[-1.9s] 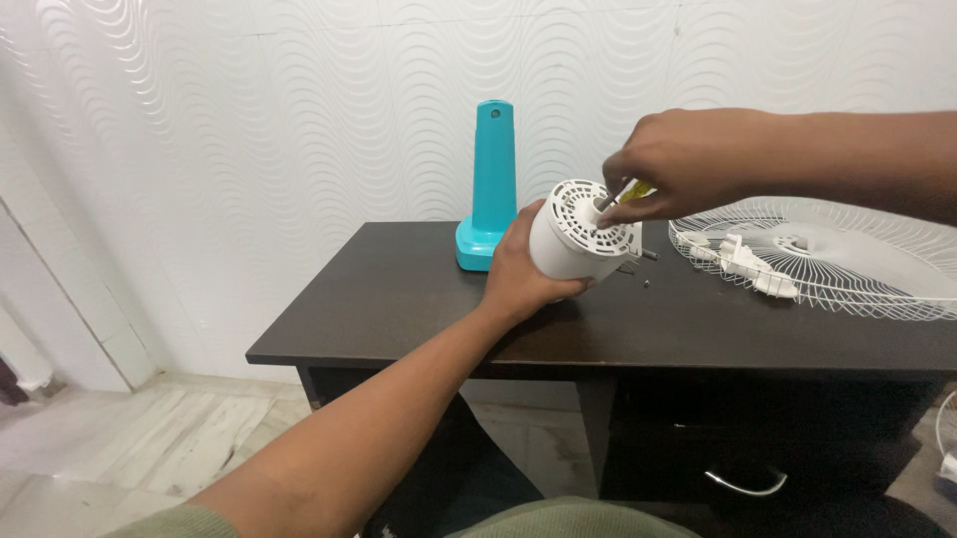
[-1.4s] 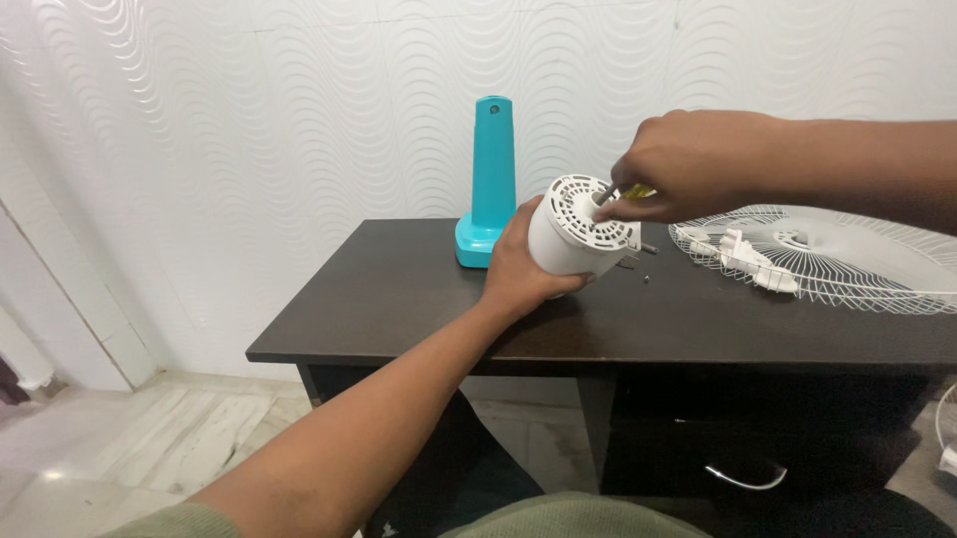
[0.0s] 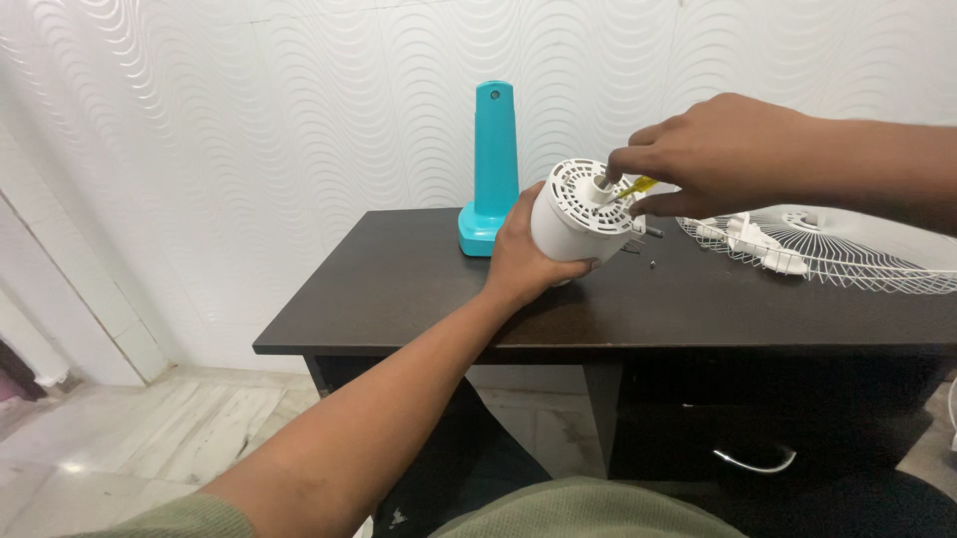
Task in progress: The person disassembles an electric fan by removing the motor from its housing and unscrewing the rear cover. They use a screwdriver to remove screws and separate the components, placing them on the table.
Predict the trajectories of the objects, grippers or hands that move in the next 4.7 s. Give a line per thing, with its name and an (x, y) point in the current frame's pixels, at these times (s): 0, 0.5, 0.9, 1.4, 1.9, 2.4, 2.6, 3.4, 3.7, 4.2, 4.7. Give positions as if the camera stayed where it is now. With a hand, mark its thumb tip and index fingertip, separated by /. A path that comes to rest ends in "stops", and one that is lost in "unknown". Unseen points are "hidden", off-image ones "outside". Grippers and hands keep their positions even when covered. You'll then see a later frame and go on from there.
yellow-handled screwdriver: (640, 185) (630, 187) (612, 207) (618, 222) (614, 224) (727, 171) (713, 221) (683, 247) (686, 246) (692, 247) (683, 240)
round white vented motor cover: (594, 197) (595, 198) (591, 194) (592, 199) (592, 199) (578, 183) (574, 183) (580, 181) (586, 186) (572, 177) (576, 178)
small metal screw: (595, 211) (590, 207) hidden hidden hidden hidden (679, 241) (667, 262) (676, 268) (673, 263) (670, 259)
left hand: (594, 265)/(551, 183) (595, 265)/(552, 182) (595, 263)/(553, 182) (598, 268)/(557, 184) (596, 268)/(555, 184) (590, 251)/(535, 187) (590, 249)/(533, 189) (595, 250)/(538, 184) (596, 255)/(543, 184) (591, 245)/(532, 185) (593, 245)/(534, 186)
right hand: (640, 207)/(621, 172) (651, 191)/(625, 167) (619, 218)/(603, 204) (619, 235)/(607, 206) (619, 227)/(602, 209) (689, 196)/(692, 185) (681, 241)/(679, 233) (675, 265)/(672, 256) (689, 265)/(679, 259) (678, 277)/(692, 265) (673, 258)/(680, 246)

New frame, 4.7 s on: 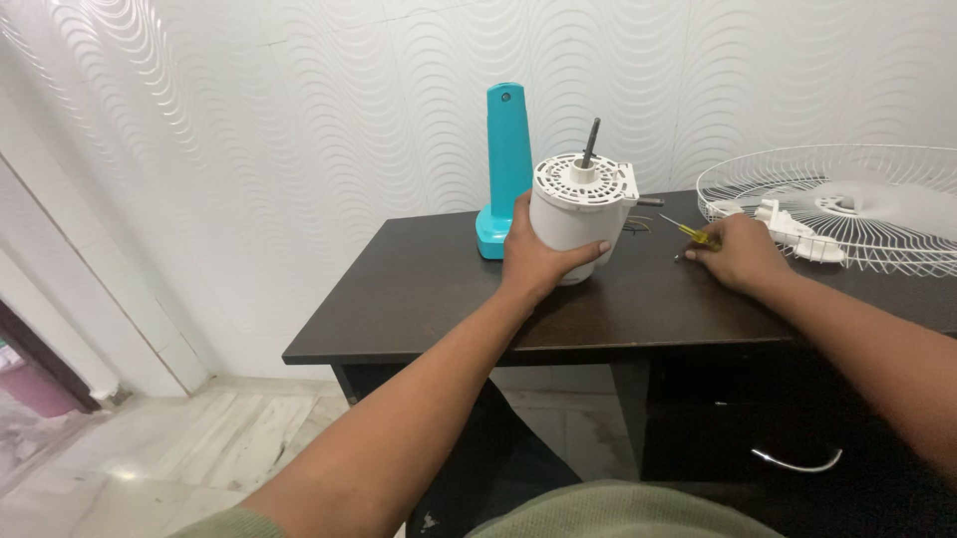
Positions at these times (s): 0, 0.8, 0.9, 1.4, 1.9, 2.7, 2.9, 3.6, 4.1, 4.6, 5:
white cylindrical fan motor housing: (576, 223) (569, 233) (565, 238) (552, 242) stops
yellow-handled screwdriver: (698, 236) (708, 216) (705, 216) (649, 154) (620, 197) (618, 208) (618, 207) (603, 207) (592, 206) (602, 188) (593, 186)
round white vented motor cover: (583, 179) (569, 192) (572, 204) (583, 228) (581, 229) (585, 231) (585, 232) (584, 232) (588, 236) (585, 231) (582, 228)
left hand: (603, 245)/(542, 189) (588, 266)/(539, 195) (583, 276)/(537, 192) (569, 285)/(537, 199) stops
right hand: (688, 255)/(695, 243) (695, 223)/(701, 229) (703, 217)/(698, 221) (653, 180)/(643, 168) (598, 218)/(610, 201) (605, 214)/(620, 203) (601, 219)/(613, 204) (614, 195)/(579, 206) (594, 212)/(618, 197) (594, 214)/(616, 191) (588, 214)/(588, 187)

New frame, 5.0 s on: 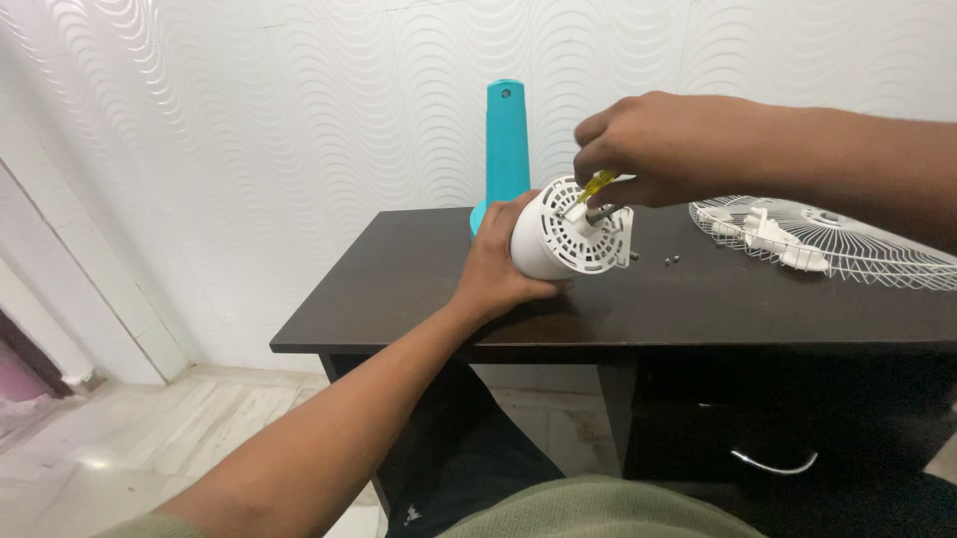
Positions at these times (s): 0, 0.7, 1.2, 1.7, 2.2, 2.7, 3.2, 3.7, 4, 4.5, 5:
right hand: (591, 212)/(591, 185) (595, 199)/(624, 185) (594, 201)/(611, 185) (588, 203)/(594, 184) (580, 210)/(579, 185) (585, 204)/(578, 180) (591, 205)/(583, 182) (590, 197)/(587, 178) (586, 193)/(619, 174) (582, 195)/(606, 174) (576, 169)/(597, 159)

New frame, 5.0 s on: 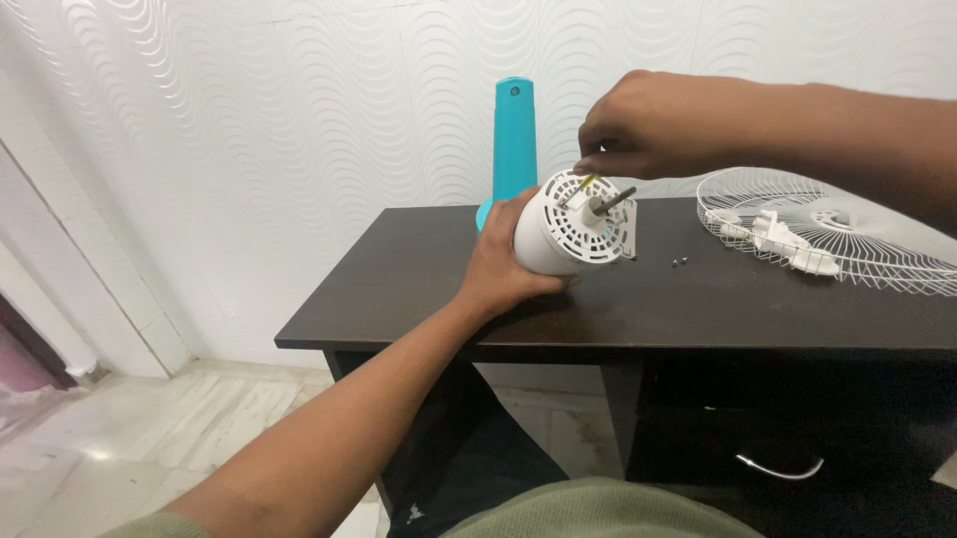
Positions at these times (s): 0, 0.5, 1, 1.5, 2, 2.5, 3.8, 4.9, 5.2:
yellow-handled screwdriver: (592, 178) (596, 177) (591, 180) (601, 171) (603, 168) (604, 175) (604, 193) (621, 175) (620, 174)
right hand: (585, 170)/(607, 161) (588, 172)/(615, 163) (588, 181)/(601, 167) (598, 193)/(611, 171) (594, 192)/(598, 176) (605, 192)/(602, 171) (579, 223)/(591, 204) (620, 188)/(618, 169) (616, 190)/(612, 172)

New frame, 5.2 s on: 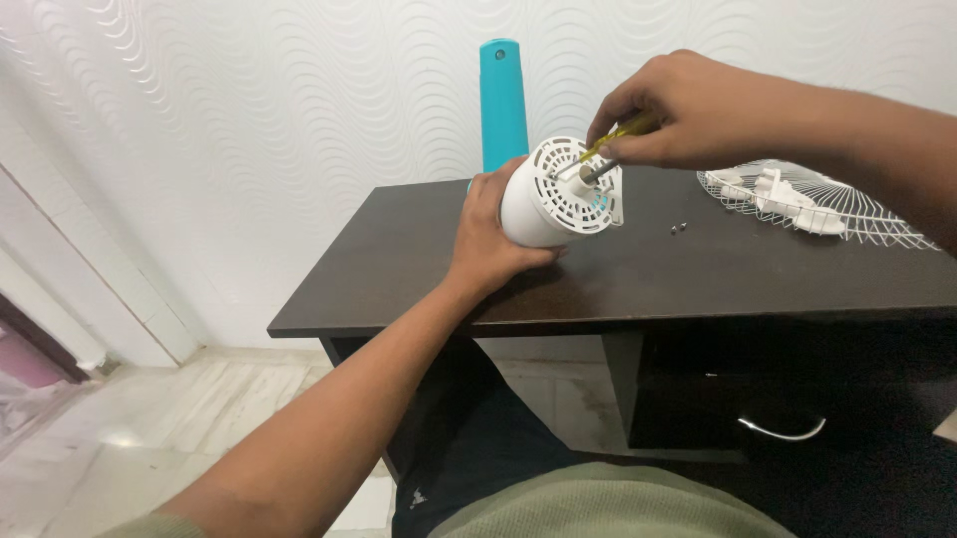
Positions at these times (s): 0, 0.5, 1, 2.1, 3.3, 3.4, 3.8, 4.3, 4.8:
white cylindrical fan motor housing: (543, 206) (545, 207) (544, 206) (550, 213) (567, 218) (569, 214) (569, 204) stops
yellow-handled screwdriver: (613, 136) (593, 158) (609, 145) (621, 174) (636, 158) (644, 152) (647, 157) (640, 175) (670, 173)
round white vented motor cover: (576, 185) (578, 187) (577, 186) (590, 200) (611, 224) (614, 221) (612, 205) (625, 208) (650, 206)
small metal screw: (550, 176) (553, 178) (553, 178) (566, 192) hidden hidden hidden hidden hidden
left hand: (560, 253)/(526, 159) (559, 255)/(526, 159) (560, 254)/(526, 157) (560, 262)/(539, 165) (548, 263)/(582, 178) (550, 264)/(581, 173) (558, 256)/(572, 163) (555, 259)/(576, 174) (557, 253)/(569, 166)
right hand: (610, 153)/(605, 135) (594, 157)/(605, 142) (594, 169)/(598, 148) (630, 180)/(623, 164) (620, 208)/(623, 183) (623, 196)/(621, 178) (615, 184)/(613, 155) (593, 254)/(615, 156) (636, 243)/(625, 155)

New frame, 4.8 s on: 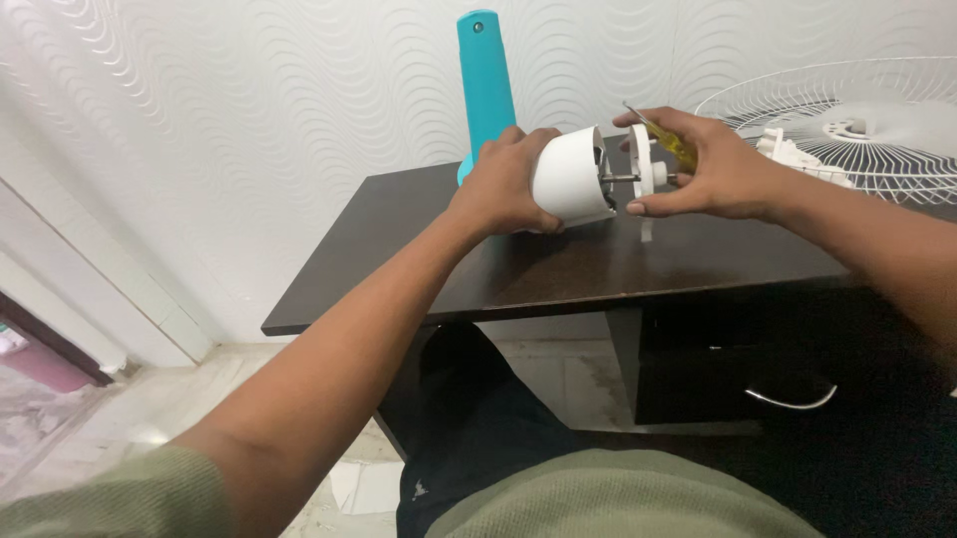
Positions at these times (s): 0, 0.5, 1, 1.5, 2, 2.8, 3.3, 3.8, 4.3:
white cylindrical fan motor housing: (565, 179) (534, 196) (507, 203) (489, 205) stops
yellow-handled screwdriver: (665, 139) (680, 131) (652, 134) (658, 114) (690, 108) (678, 131) (688, 137) (695, 160) (701, 181)
round white vented motor cover: (646, 176) (680, 171) (661, 170) (660, 142) (689, 146) (684, 162) (688, 179) (627, 84) (669, 161)
left hand: (553, 233)/(560, 141) (521, 245)/(536, 149) (481, 252)/(496, 156) (630, 195)/(629, 162) (631, 133)/(666, 140) (652, 157)/(657, 159) (660, 168)/(665, 173) (623, 81)/(619, 79) (654, 144)/(657, 144)
right hand: (633, 216)/(617, 125) (662, 200)/(658, 121) (650, 199)/(654, 127) (661, 180)/(652, 104) (698, 183)/(686, 101) (689, 207)/(673, 123) (676, 177)/(679, 136) (711, 99)/(720, 91) (708, 199)/(709, 183)

